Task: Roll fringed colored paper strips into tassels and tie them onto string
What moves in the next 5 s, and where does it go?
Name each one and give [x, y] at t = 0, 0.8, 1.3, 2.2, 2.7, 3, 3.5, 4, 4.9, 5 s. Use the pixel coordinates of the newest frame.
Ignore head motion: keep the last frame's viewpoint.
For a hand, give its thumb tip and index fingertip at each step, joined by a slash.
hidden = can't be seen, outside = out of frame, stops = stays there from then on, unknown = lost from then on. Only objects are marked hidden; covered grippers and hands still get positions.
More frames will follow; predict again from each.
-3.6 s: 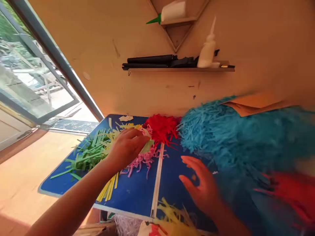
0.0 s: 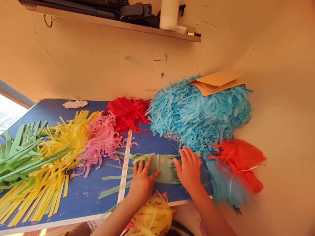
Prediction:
light green fringed paper strip: [164, 168] [158, 163] [156, 164] [157, 162] [156, 161] stops
left hand: [155, 178]/[161, 170] [152, 168]/[153, 170] [147, 162]/[145, 166] [151, 175]/[153, 169] [147, 166]/[149, 164] [147, 160]/[146, 163] [147, 158]/[144, 159] [152, 165]/[151, 161] [147, 158]/[145, 161] [147, 157]/[145, 161]
right hand: [170, 161]/[173, 151] [165, 164]/[164, 169] [162, 159]/[164, 162] [165, 170]/[159, 166] [165, 162]/[164, 164] [164, 157]/[166, 161] [165, 157]/[167, 157] [158, 158]/[160, 161] [166, 156]/[168, 160] [166, 156]/[169, 160]

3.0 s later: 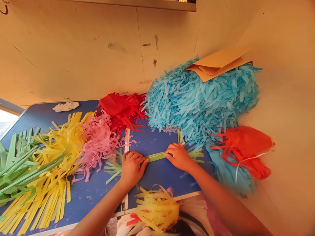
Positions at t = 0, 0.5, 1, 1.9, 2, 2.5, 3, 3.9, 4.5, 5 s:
light green fringed paper strip: [157, 157] [156, 156] [155, 155] [157, 155] [158, 156] [155, 156] [155, 156] [157, 158] [157, 157] [170, 184]
left hand: [148, 158]/[147, 161] [147, 156]/[144, 157] [153, 163]/[152, 159] [146, 156]/[146, 159] [147, 155]/[145, 159] [148, 158]/[153, 158] [151, 156]/[152, 157] [147, 158]/[146, 161] [154, 160]/[157, 159] [151, 171]/[158, 171]
right hand: [165, 153]/[168, 157] [166, 153]/[168, 153] [159, 155]/[162, 158] [167, 152]/[169, 155] [167, 151]/[170, 155] [159, 157]/[161, 159] [157, 155]/[158, 155] [169, 155]/[170, 157] [160, 156]/[161, 159] [156, 169]/[157, 176]

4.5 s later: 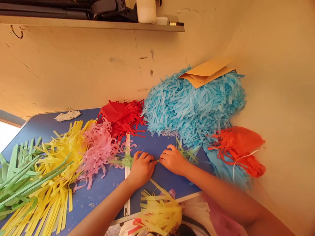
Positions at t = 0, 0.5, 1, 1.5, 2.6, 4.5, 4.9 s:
light green fringed paper strip: [157, 161] [170, 181] [161, 198] [128, 186] [145, 184] hidden [149, 198]
thin white string: [243, 157] [243, 157] [243, 157] [243, 157] [243, 157] [242, 154] [225, 160]
left hand: [154, 163]/[157, 162] [153, 171]/[159, 171] [155, 174]/[159, 173] [116, 167]/[118, 167] [163, 173]/[166, 177] unknown
right hand: [160, 160]/[161, 163] [157, 169]/[159, 177] [157, 168]/[159, 166] [166, 140]/[166, 140] [170, 172]/[170, 171] [269, 145]/[263, 148] unknown

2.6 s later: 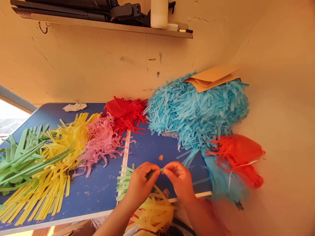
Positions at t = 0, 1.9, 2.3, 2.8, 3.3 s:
light green fringed paper strip: [140, 178] hidden [155, 192] [179, 227] [169, 214]
thin white string: [242, 166] [242, 162] [224, 166] [193, 173] [170, 183]
right hand: [165, 170]/[166, 169] [268, 155]/[262, 157] unknown

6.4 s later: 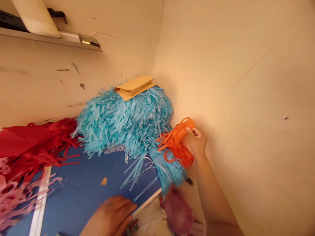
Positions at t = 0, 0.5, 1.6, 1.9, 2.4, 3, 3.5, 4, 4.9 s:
orange fringed paper strip: [180, 132] [116, 158] [49, 199] [13, 211] [40, 198] [86, 198] [92, 199] [95, 196] [99, 191]
left hand: [132, 220]/[139, 212] [113, 170]/[97, 149] [8, 225]/[38, 183] outside/[12, 188] outside/[11, 211] [89, 216]/[96, 201] [72, 208]/[78, 207] [78, 200]/[76, 206] [84, 207]/[89, 205]
right hand: [188, 130]/[188, 135] [108, 140]/[121, 148] [27, 183]/[51, 182] outside unknown

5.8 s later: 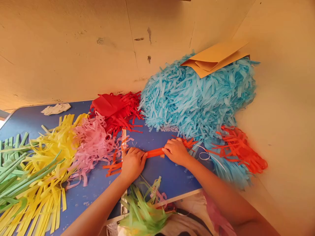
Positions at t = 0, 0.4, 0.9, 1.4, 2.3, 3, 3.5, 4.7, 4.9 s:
left hand: [147, 153]/[145, 157] [146, 152]/[143, 153] [151, 157]/[151, 155] [144, 153]/[144, 155] [146, 151]/[142, 155] [150, 153]/[153, 153] [150, 152]/[151, 154] [152, 153]/[155, 152] [150, 151]/[152, 151]
right hand: [163, 148]/[167, 152] [164, 145]/[167, 147] [159, 150]/[161, 154] [164, 149]/[165, 151] [166, 148]/[170, 150] [158, 149]/[160, 153] [160, 149]/[161, 151] [158, 148]/[159, 152] [154, 149]/[156, 151]

